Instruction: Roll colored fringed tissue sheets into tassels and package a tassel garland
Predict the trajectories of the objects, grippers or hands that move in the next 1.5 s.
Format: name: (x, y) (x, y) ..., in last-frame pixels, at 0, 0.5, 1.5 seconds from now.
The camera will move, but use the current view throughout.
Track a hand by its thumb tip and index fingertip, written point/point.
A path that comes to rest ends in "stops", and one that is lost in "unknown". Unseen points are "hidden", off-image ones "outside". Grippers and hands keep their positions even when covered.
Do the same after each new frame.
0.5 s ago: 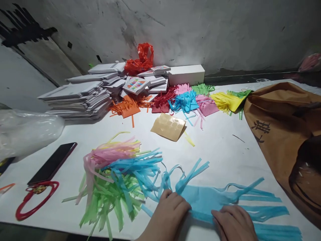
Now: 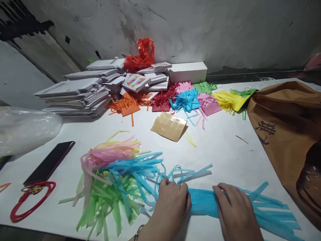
left hand: (185, 191)/(185, 199) (192, 200)/(198, 194) (183, 194)/(183, 200)
right hand: (219, 201)/(210, 191) (217, 220)/(205, 211) (214, 207)/(210, 201)

